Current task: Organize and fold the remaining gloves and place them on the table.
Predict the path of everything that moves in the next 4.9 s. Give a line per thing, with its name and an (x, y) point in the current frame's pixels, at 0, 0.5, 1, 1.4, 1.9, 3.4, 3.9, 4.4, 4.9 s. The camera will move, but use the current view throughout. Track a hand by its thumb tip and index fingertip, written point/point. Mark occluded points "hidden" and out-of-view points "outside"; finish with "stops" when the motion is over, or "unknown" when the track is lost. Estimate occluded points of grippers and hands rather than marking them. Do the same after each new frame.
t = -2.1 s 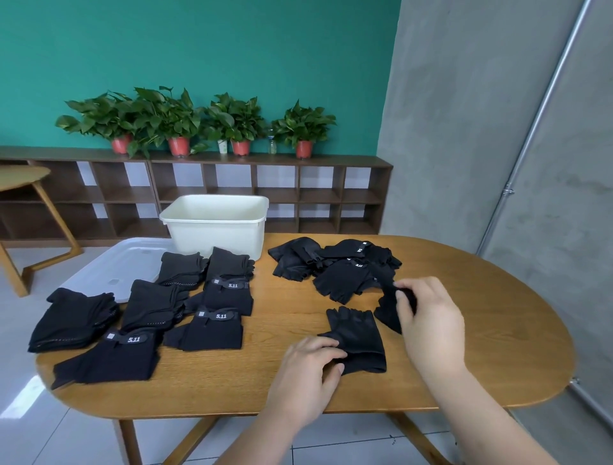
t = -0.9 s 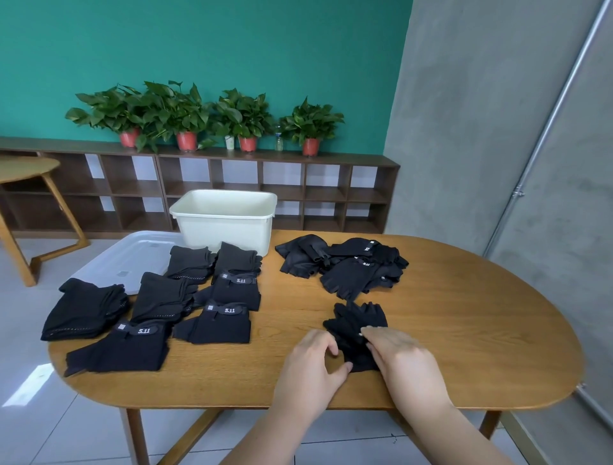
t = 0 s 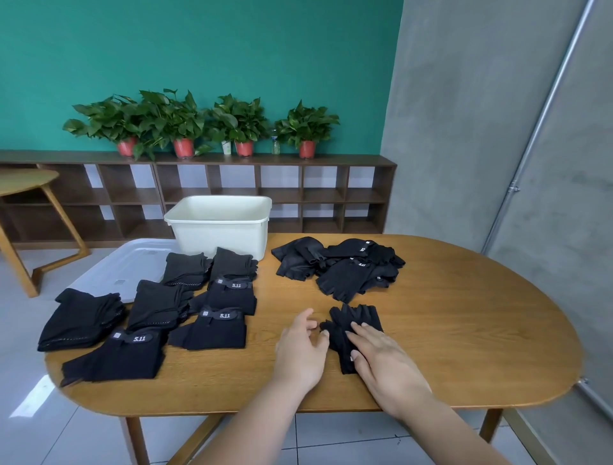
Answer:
left hand: (324, 330)/(311, 306) (325, 318)/(318, 302) (317, 318)/(316, 314) (318, 315)/(316, 326) (315, 324)/(312, 320) (352, 363)/(352, 344) (333, 342)/(341, 327) (347, 357)/(344, 324) (340, 345)/(336, 326)
right hand: (355, 348)/(347, 327) (355, 348)/(348, 327) (356, 348)/(348, 328) (355, 349)/(347, 327) (337, 333)/(336, 310) (371, 347)/(363, 330) (359, 364)/(357, 342) (373, 351)/(366, 338) (375, 351)/(372, 345)

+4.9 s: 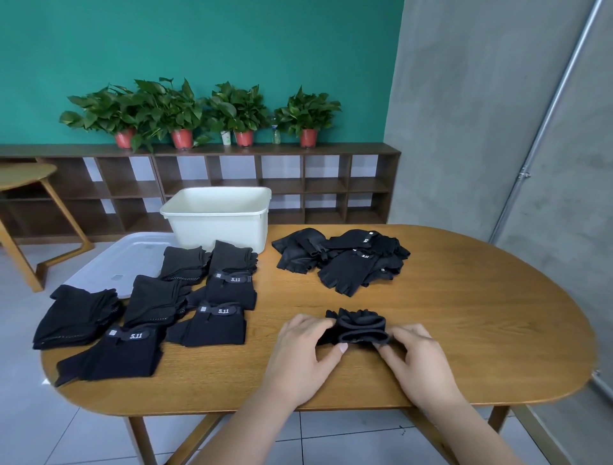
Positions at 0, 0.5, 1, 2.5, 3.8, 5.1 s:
black fingerless glove: (357, 333) (354, 335) (350, 336) (237, 377) (215, 377) (188, 372)
black fingerless glove: (357, 326) (354, 340) (351, 340) (238, 380) (215, 379) (190, 375)
left hand: (343, 341)/(338, 321) (334, 334)/(330, 321) (331, 334)/(337, 322) (205, 400)/(216, 371) (212, 366)/(211, 329) (338, 327)/(328, 303)
right hand: (379, 347)/(376, 340) (374, 336)/(378, 350) (367, 337)/(380, 336) (249, 388)/(250, 355) (220, 371)/(225, 338) (341, 310)/(343, 289)

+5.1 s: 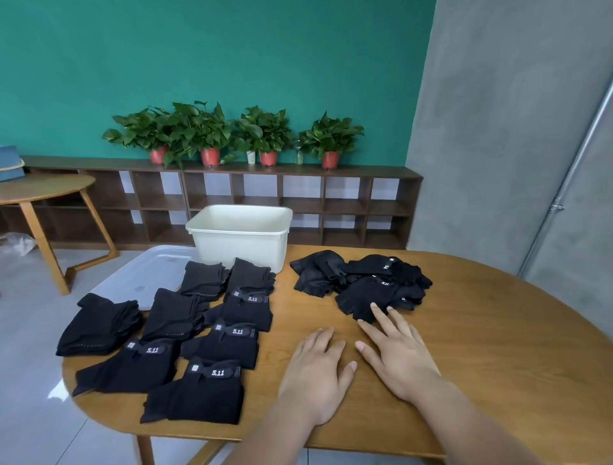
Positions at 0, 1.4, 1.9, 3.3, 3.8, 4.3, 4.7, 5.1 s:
black fingerless glove: (366, 296) (366, 296) (348, 340) (346, 338) (336, 332) (332, 328) stops
black fingerless glove: (372, 265) (372, 265) (372, 265) (395, 327) (442, 332) (471, 337) stops
black fingerless glove: hidden (386, 290) (386, 290) (386, 290) (386, 290) (386, 290) (383, 286) (387, 330)
left hand: (355, 357)/(345, 331) (337, 335)/(296, 293) (340, 342)/(330, 322) (346, 346)/(334, 325) (351, 357)/(347, 347) (346, 352)/(342, 348) (345, 351)/(342, 348) (342, 352)/(337, 356)
right hand: (359, 340)/(362, 316) (370, 313)/(365, 305) (377, 318)/(381, 301) (425, 342)/(426, 330) (428, 348)/(434, 352) (388, 323)/(387, 303) (401, 298)/(399, 283) (382, 364)/(375, 355)

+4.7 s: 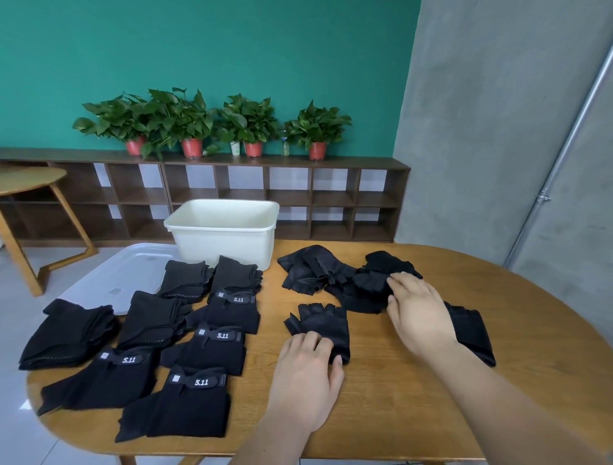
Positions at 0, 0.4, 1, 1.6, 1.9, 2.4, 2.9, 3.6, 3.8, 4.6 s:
black fingerless glove: (323, 328) (319, 331) (324, 337) (335, 353) (337, 355) (338, 356) (342, 355) (352, 374) (365, 383) (358, 379)
black fingerless glove: (375, 284) (380, 331) (386, 346) (406, 356) (405, 356) (402, 363) (419, 371) (374, 353) (376, 352) (364, 357)
left hand: (337, 354)/(333, 349) (333, 355)/(328, 358) (340, 358)/(336, 351) (366, 389)/(360, 347) (365, 392)/(360, 360) (352, 390)/(347, 376) (344, 385)/(337, 371) (357, 398)/(360, 375) (357, 399)/(361, 376) (362, 402)/(360, 380)
right hand: (393, 296)/(391, 279) (375, 366)/(368, 355) (379, 370)/(366, 344) (385, 367)/(381, 338) (387, 375)/(383, 354) (416, 375)/(434, 368) (446, 372)/(456, 364) (375, 378)/(371, 347) (399, 353)/(397, 338) (389, 372)/(378, 356)

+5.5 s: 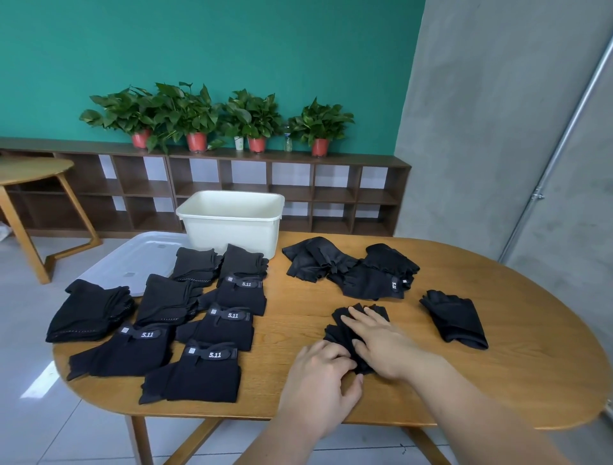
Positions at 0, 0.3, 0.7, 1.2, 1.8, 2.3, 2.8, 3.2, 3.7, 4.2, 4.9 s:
black fingerless glove: (349, 345) (344, 345) (351, 351) (368, 354) (368, 355) (364, 350) (365, 351) (365, 357) (370, 352) (369, 359) (367, 359)
black fingerless glove: (356, 331) (352, 332) (360, 336) (372, 342) (369, 343) (364, 337) (367, 339) (364, 346) (371, 358) (370, 365) (368, 364)
left hand: (363, 376)/(360, 368) (357, 367)/(352, 366) (354, 361)/(351, 329) (358, 364)/(358, 342) (360, 372)/(354, 351) (355, 363)/(345, 344) (357, 368)/(354, 327) (347, 357)/(351, 339) (350, 357)/(345, 342) (350, 351)/(345, 351) (354, 354)/(353, 337)
right hand: (353, 338)/(342, 314) (345, 325)/(340, 304) (350, 335)/(354, 308) (380, 359)/(374, 334) (384, 369)/(379, 353) (379, 378)/(381, 352) (389, 364)/(387, 354) (374, 374)/(384, 336) (384, 361)/(391, 364) (382, 353)/(394, 373) (384, 350)/(382, 339)

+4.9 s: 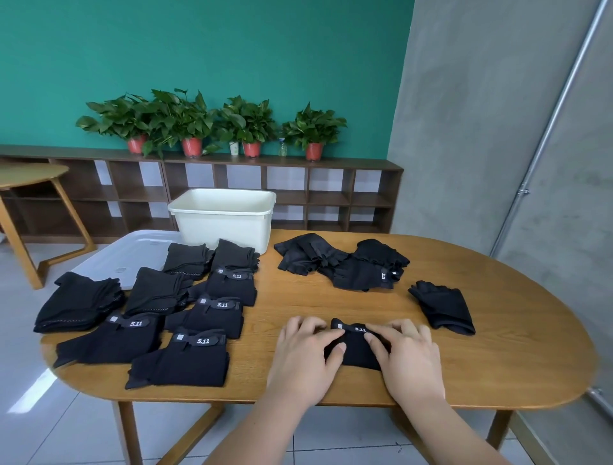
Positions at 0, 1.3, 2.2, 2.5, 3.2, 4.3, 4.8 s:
black fingerless glove: (355, 344) (301, 307) (298, 297) (298, 295) (299, 298) (298, 292) (293, 269)
black fingerless glove: (443, 307) (443, 307) (443, 307) (467, 316) (474, 321) stops
black fingerless glove: (356, 349) (303, 310) (298, 299) (299, 298) (300, 300) (299, 295) (293, 272)
black fingerless glove: (319, 252) (319, 252) (317, 249) (344, 257) (350, 246) stops
black fingerless glove: (293, 252) (293, 252) (293, 252) (293, 252) (306, 244) (356, 259) (373, 259)
black fingerless glove: (362, 275) (362, 275) (387, 280) (421, 292) stops
black fingerless glove: (381, 254) (381, 254) (383, 252) (414, 262) (426, 263) stops
left hand: (341, 338)/(341, 323) (343, 333)/(329, 302) (331, 322)/(320, 293) (332, 318)/(321, 288) (331, 329)/(319, 303) (329, 314)/(317, 286) (318, 287)/(311, 267)
right hand: (372, 335)/(371, 326) (378, 320)/(376, 302) (318, 271)/(319, 260) (347, 281)/(347, 270) (308, 261)/(306, 253) (348, 294)/(346, 273) (347, 289)/(355, 274)

